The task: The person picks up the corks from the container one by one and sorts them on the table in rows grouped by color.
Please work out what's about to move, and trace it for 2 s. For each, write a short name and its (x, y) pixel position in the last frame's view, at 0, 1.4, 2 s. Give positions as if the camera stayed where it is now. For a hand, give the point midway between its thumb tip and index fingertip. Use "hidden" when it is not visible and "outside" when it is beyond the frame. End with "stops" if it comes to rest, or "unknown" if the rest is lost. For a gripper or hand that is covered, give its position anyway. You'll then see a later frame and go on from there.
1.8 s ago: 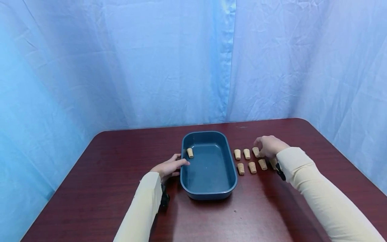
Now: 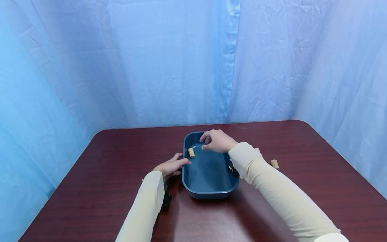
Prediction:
right hand: (204, 145) (194, 151) (194, 151)

